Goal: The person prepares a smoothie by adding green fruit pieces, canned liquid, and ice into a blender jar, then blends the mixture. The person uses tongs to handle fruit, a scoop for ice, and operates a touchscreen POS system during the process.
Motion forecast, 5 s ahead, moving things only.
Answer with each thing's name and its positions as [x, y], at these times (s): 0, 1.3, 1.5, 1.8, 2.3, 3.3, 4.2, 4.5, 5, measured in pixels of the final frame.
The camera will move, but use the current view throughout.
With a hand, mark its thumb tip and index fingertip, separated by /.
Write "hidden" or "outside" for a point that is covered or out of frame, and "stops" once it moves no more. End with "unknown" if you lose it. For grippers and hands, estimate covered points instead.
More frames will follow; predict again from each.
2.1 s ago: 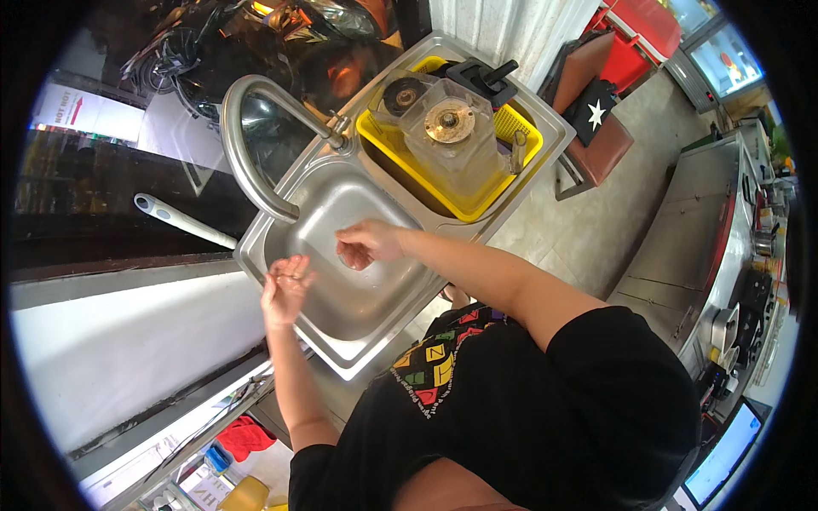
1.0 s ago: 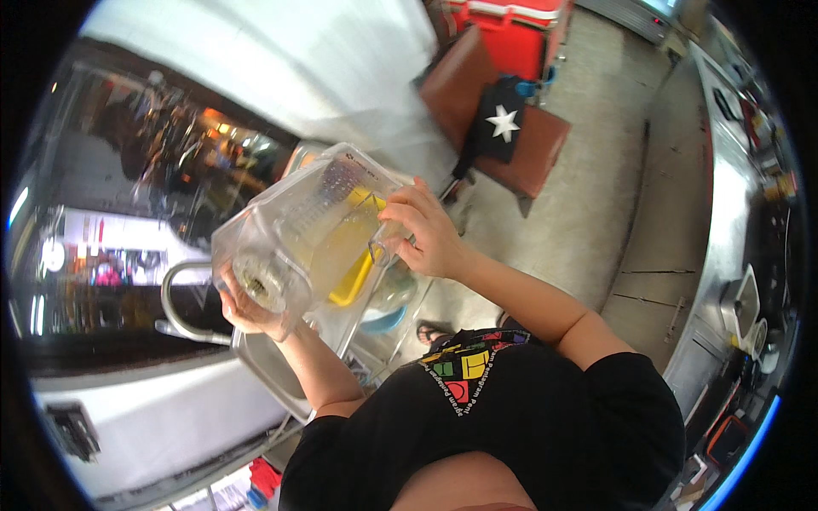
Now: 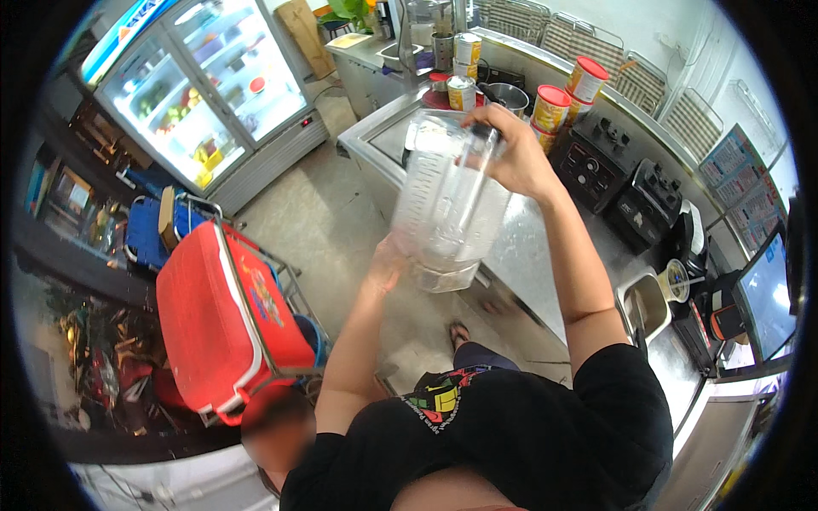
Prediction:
clear plastic blender jar: [450, 202] [522, 167] stops
metal tongs: hidden [514, 113] [516, 96] [522, 99] [523, 85] [615, 458] [649, 392] [640, 389] [644, 375]
left hand: [405, 230]/[415, 226] [447, 194]/[452, 195] [449, 192]/[454, 193] [458, 200]/[465, 201] [460, 222]/[468, 224] [603, 465]/[604, 470] [641, 403]/[633, 395] [635, 403]/[626, 393] [636, 389]/[629, 380]
right hand: [464, 165]/[465, 130] [524, 109]/[530, 111] [538, 81]/[538, 86] [538, 96]/[541, 96] [541, 98]/[545, 97] [585, 486]/[581, 476] [771, 299]/[775, 284] [767, 291]/[770, 276] [772, 274]/[780, 258]

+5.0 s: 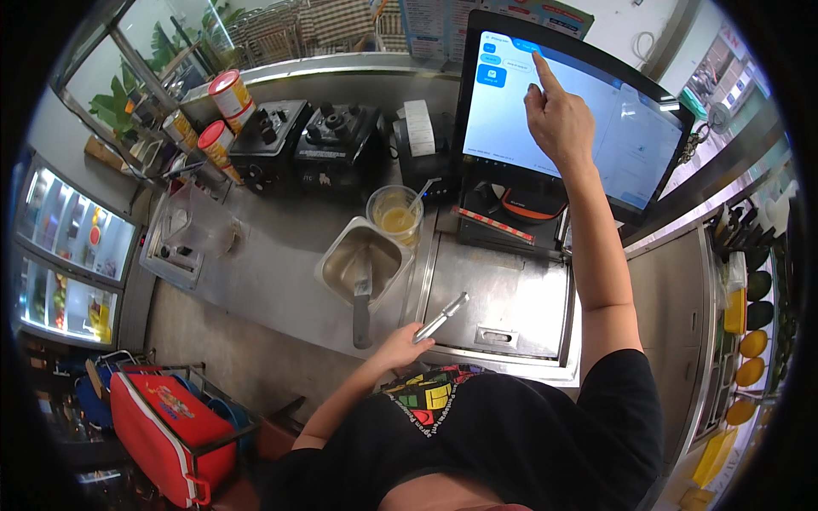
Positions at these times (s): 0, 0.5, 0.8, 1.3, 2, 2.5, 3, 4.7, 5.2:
right hand: [531, 89]/[534, 56] [535, 129]/[538, 98] [512, 165]/[516, 168] [507, 151]/[505, 148] [515, 178]/[513, 172] [602, 116]/[619, 89] [558, 176]/[561, 162] [496, 132]/[500, 97] [569, 130]/[596, 99]

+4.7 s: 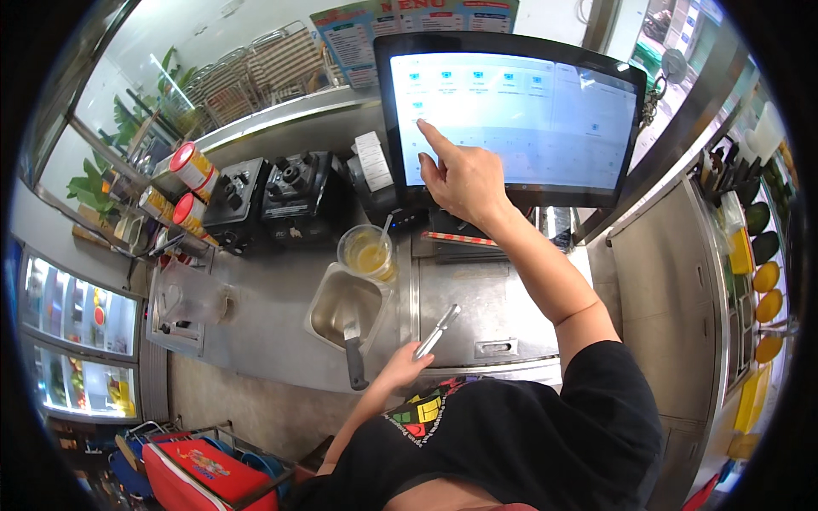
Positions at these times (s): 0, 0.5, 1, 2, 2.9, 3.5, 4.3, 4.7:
left hand: [431, 355]/[426, 349] [432, 352]/[426, 346] [430, 352]/[425, 347] [432, 355]/[426, 346] [427, 351]/[421, 346] [429, 351]/[423, 346] [428, 354]/[423, 348] [433, 373]/[425, 363]
right hand: [431, 152]/[428, 115] [509, 126]/[530, 84] [409, 112]/[413, 64] [578, 202]/[604, 182] [586, 181]/[606, 165] [575, 161]/[594, 134] [571, 209]/[591, 184] [478, 342]/[484, 336]

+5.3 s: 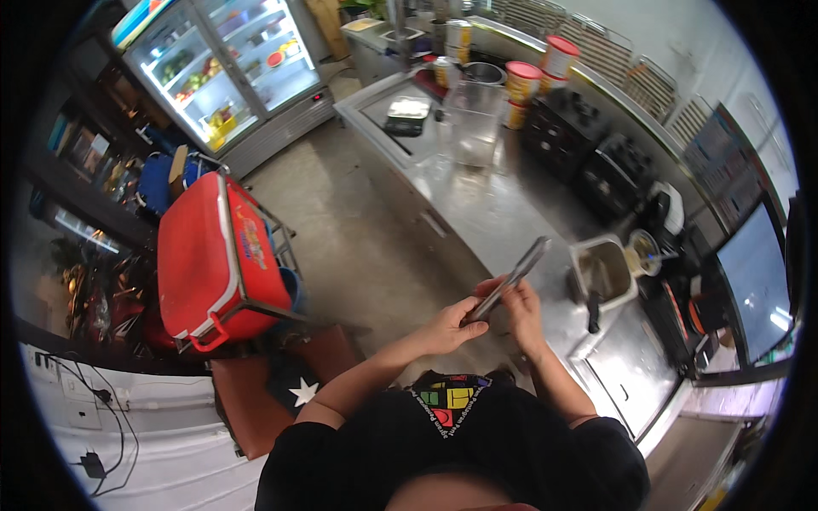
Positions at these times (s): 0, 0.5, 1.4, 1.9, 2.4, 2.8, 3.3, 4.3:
clear plastic blender jar: [476, 118] [468, 117] [271, 52] [199, 98] [195, 98] [210, 92] [229, 81] [244, 69]
metal tongs: [506, 281] [526, 135] [338, 19] [249, 59] [242, 62] [258, 59] [269, 91] hidden
glass fridge door: [265, 49] [265, 49] [265, 49] [265, 49] [259, 49] [296, 61] [359, 49] [359, 49]
left hand: [487, 323]/[491, 306] [460, 159]/[446, 141] [272, 71]/[272, 69] [199, 122]/[197, 120] [194, 119]/[193, 117] [209, 109]/[209, 106] [227, 98]/[228, 98] [242, 85]/[242, 86]
right hand: [510, 281]/[499, 277] [508, 131]/[523, 125] [331, 16]/[343, 13] [244, 63]/[244, 61] [238, 68]/[237, 67] [255, 66]/[255, 65] [265, 94]/[272, 93] [258, 67]/[256, 65]

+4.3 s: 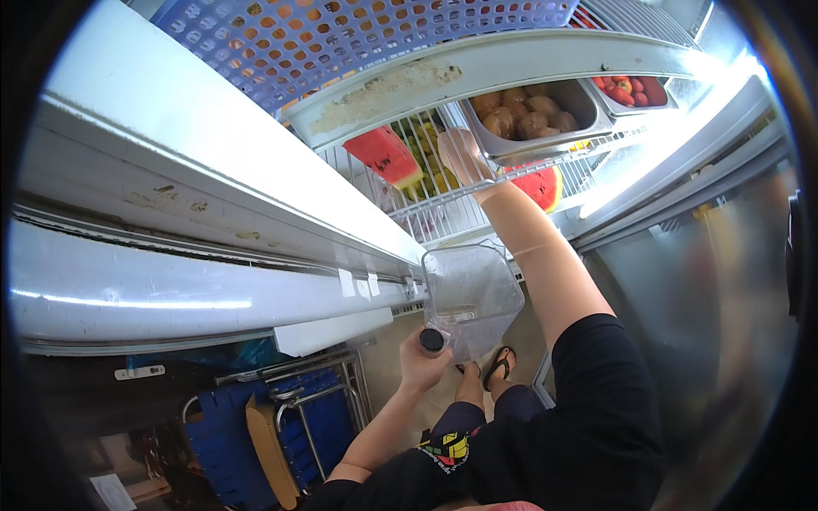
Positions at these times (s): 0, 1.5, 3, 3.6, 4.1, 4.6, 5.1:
clear plastic blender jar: [470, 296] [474, 280] [470, 294] [468, 303] [468, 305] [468, 307] [477, 304]
metal tongs: hidden hidden hidden hidden [421, 132] [436, 128] [523, 270]
left hand: [448, 347]/[443, 336] [456, 325]/[452, 315] [448, 344]/[444, 337] [447, 353]/[438, 348] [453, 358]/[436, 341] [444, 355]/[436, 347] [456, 348]/[451, 345]
right hand: [452, 141]/[446, 130] [455, 132]/[443, 118] [451, 162]/[444, 164] [428, 133]/[429, 131] [430, 139]/[432, 138] [434, 145]/[435, 144] [546, 286]/[534, 263]

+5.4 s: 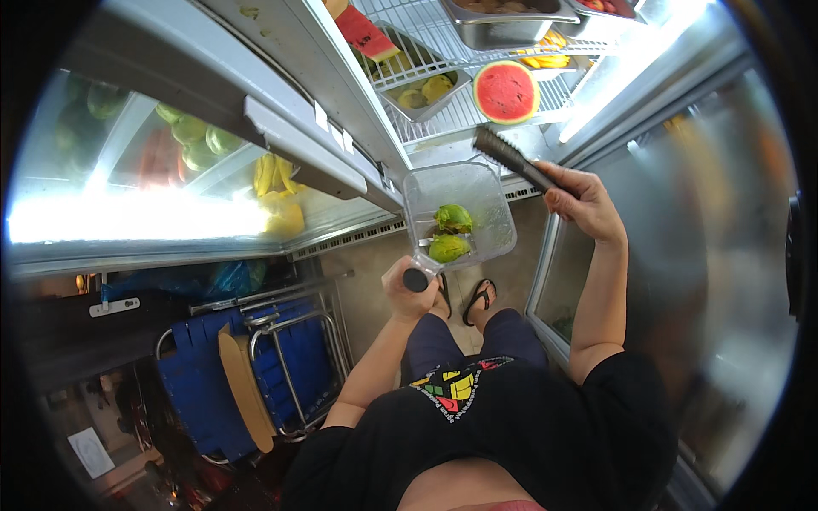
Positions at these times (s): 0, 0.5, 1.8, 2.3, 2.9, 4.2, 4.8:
clear plastic blender jar: [456, 217] [382, 324] outside outside stops
metal tongs: [521, 165] [415, 281] outside outside [674, 502] hidden hidden
opened yellow and white condensed milk can: hidden hidden [679, 471] [679, 471] [679, 471] [686, 492] hidden
small metal measuring cup: hidden hidden [683, 456] [683, 456] [683, 456] [679, 476] outside
left hand: [434, 278]/[420, 264] [343, 336]/[338, 330] outside outside [633, 487]/[636, 483] [675, 474]/[672, 474] outside
right hand: [546, 194]/[533, 166] [437, 315]/[432, 278] outside outside [671, 509]/[674, 505] [681, 501]/[690, 495] unknown

